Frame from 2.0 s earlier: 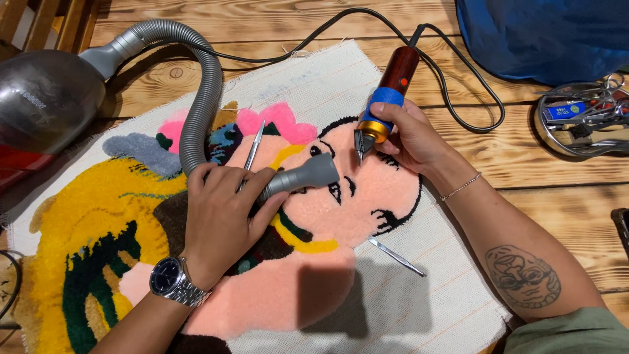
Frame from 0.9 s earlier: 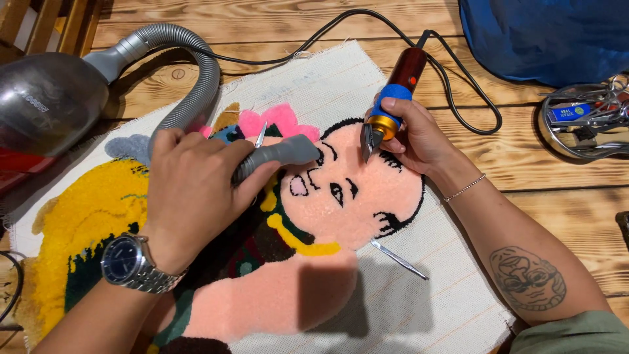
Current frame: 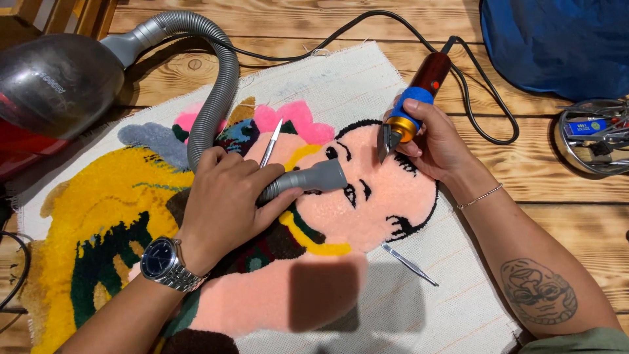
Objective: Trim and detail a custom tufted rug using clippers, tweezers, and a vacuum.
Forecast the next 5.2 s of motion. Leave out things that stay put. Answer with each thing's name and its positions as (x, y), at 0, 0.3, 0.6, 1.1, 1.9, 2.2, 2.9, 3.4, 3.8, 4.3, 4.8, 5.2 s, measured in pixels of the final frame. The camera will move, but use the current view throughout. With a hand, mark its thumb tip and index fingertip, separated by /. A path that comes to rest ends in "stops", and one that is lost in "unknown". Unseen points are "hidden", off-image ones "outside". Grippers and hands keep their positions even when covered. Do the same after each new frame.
red handheld vacuum with grey hose: (59, 93) (62, 91) (63, 88) (53, 91) outside outside outside (16, 117) (21, 111) stops
red electric clipper with blue tape: (417, 98) (418, 98) (417, 98) (423, 99) (464, 128) (488, 169) (488, 188) (487, 199) stops
metal tweezers: (411, 265) (411, 265) (411, 265) (411, 265) (411, 265) (411, 265) (411, 265) (398, 256) (407, 255) (386, 219) (386, 216) (389, 208)
left hand: (296, 194)/(280, 175) (274, 181)/(256, 166) (285, 196)/(268, 173) (293, 231)/(276, 210) (295, 237)/(276, 218) (296, 239)/(278, 218) (237, 184)/(217, 161) (8, 157)/outside (4, 159)/outside (10, 157)/outside (5, 168)/outside outside
right hand: (411, 101)/(399, 108) (409, 102)/(399, 109) (410, 102)/(400, 110) (418, 102)/(405, 108) (491, 92)/(442, 124) (470, 180)/(483, 165) (459, 207)/(488, 175) (405, 285)/(411, 246) (420, 283)/(412, 260) (390, 238)/(383, 232) (387, 221)/(385, 220) (388, 216)/(387, 218)

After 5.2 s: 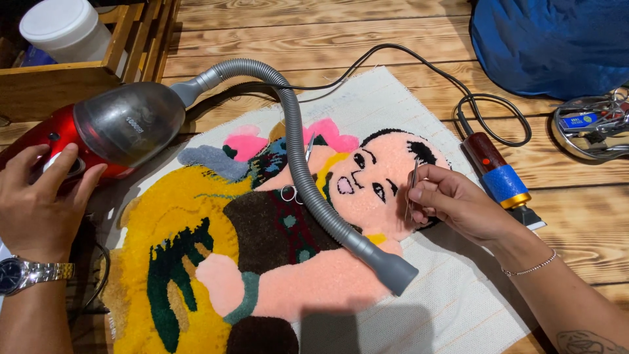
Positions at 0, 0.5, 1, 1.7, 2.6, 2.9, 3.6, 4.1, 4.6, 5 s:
metal tweezers: (412, 190) (405, 189) (398, 154) (382, 146) (379, 167) (376, 171) (375, 169) (358, 195) (406, 229) (463, 186)
left hand: (90, 177)/(65, 159) (97, 177)/(70, 165) (77, 164)/(50, 157) (335, 184)/(326, 170) (357, 216)/(344, 172) (359, 217)/(347, 175) (359, 215)/(345, 174) (320, 206)/(303, 206) (325, 217)/(320, 197) (325, 199)/(308, 186)
right hand: (412, 191)/(411, 194) (408, 183)/(409, 190) (402, 152)/(391, 156) (375, 149)/(369, 146) (369, 174)/(363, 169) (366, 176)/(360, 171) (364, 173)/(359, 166) (351, 209)/(363, 193) (383, 238)/(400, 223) (454, 190)/(460, 183)

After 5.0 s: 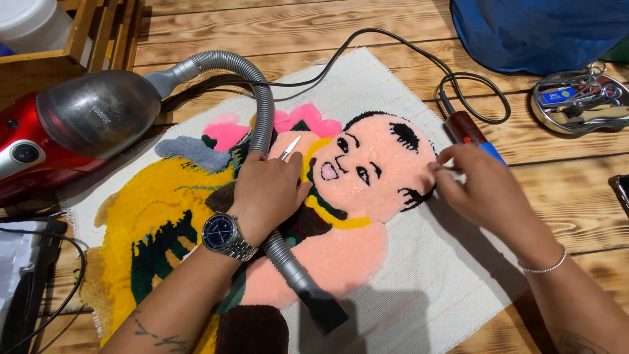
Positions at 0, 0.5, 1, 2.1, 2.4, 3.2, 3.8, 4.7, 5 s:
red electric clipper with blue tape: (474, 138) (500, 146) (524, 147) (513, 143) stops
metal tweezers: (444, 168) hidden hidden (274, 285) (292, 265) (327, 139) (328, 139) (272, 79) (264, 101)
colorful tufted rug on white cloth: (290, 224) (290, 224) (290, 224) (267, 213) (245, 219) (224, 226) (219, 225) stops
left hand: (309, 186)/(291, 173) (312, 185)/(298, 172) (310, 193)/(295, 181) (244, 164)/(259, 161) (208, 186)/(225, 199) (152, 192)/(169, 200) (153, 190)/(170, 195) (154, 194)/(168, 197) (156, 194)/(169, 206)
right hand: (435, 172)/(441, 164) (490, 162)/(522, 156) (514, 165)/(547, 148) (269, 305)/(257, 271) (273, 279)/(262, 265) (320, 147)/(314, 142) (321, 148)/(313, 142) (270, 75)/(260, 84) (260, 100)/(244, 99)

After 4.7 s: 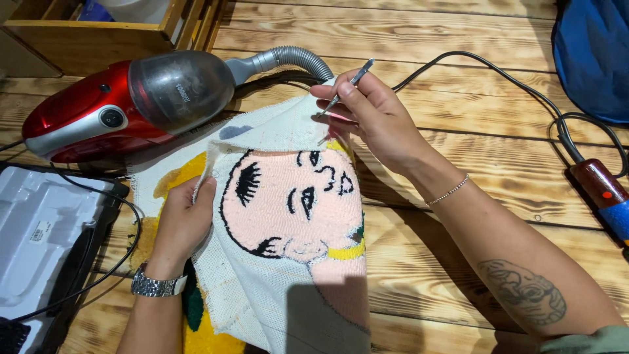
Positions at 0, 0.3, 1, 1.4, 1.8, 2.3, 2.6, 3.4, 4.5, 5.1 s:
metal tweezers: (347, 88) (334, 108) (322, 106) (317, 108) (328, 94) (370, 104) (384, 113) (417, 123) hidden (547, 151)
colorful tufted rug on white cloth: (260, 216) (263, 218) (262, 218) (262, 219) (264, 218) (266, 220) (269, 218) (281, 219) (317, 212) (331, 207)
left hand: (213, 179)/(224, 184) (215, 179)/(222, 193) (215, 182)/(225, 190) (216, 182)/(225, 193) (218, 183)/(226, 193) (227, 182)/(237, 198) (236, 191)/(244, 207) (239, 191)/(246, 201) (392, 331)/(421, 273) (468, 316)/(477, 299)
right hand: (346, 83)/(333, 91) (331, 107)/(314, 103) (317, 108)/(311, 113) (311, 107)/(301, 103) (324, 90)/(311, 82) (369, 95)/(357, 110) (383, 101)/(376, 118) (419, 109)/(410, 127) (530, 155)/(503, 147) (522, 184)/(548, 174)

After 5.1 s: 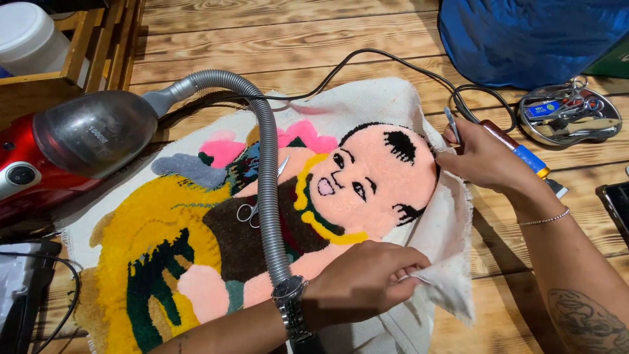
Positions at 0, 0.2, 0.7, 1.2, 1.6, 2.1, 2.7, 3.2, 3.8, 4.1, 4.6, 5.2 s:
metal tweezers: (453, 128) (464, 125) (491, 144) (508, 172) (549, 205) (484, 181) (448, 177) (444, 194) (437, 199) (452, 190) (437, 197) (448, 188)
colorful tufted rug on white cloth: (280, 216) (283, 217) (284, 216) (297, 222) (305, 228) (295, 224) (307, 194) stops
left hand: (417, 286)/(422, 268) (397, 257)/(396, 223) (371, 246)/(348, 168) (353, 148)/(345, 126) (358, 110)/(356, 91) (361, 103)/(355, 91) (402, 208)/(414, 164) (411, 218)/(425, 169) stops
right hand: (441, 160)/(457, 147) (447, 156)/(463, 146) (467, 180)/(488, 163) (470, 210)/(510, 198) (505, 234)/(544, 226) (474, 187)/(462, 193) (437, 186)/(431, 175) (429, 203)/(428, 192) (425, 206)/(425, 196) (437, 197)/(435, 186) (425, 207)/(423, 196) (433, 197)/(432, 185)

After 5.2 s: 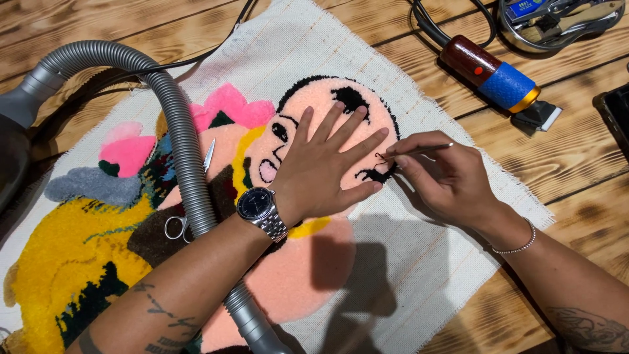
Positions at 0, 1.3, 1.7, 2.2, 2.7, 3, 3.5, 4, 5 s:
metal tweezers: (418, 150) (406, 160) (414, 154) (415, 154) (403, 163) (414, 155) (406, 163) (411, 159) (416, 161)
right hand: (402, 164)/(399, 149) (393, 174)/(391, 162) (397, 164)/(396, 150) (399, 163)/(396, 151) (393, 174)/(389, 163) (398, 165)/(396, 153) (394, 175)/(392, 163) (396, 171)/(394, 158) (398, 171)/(397, 157)

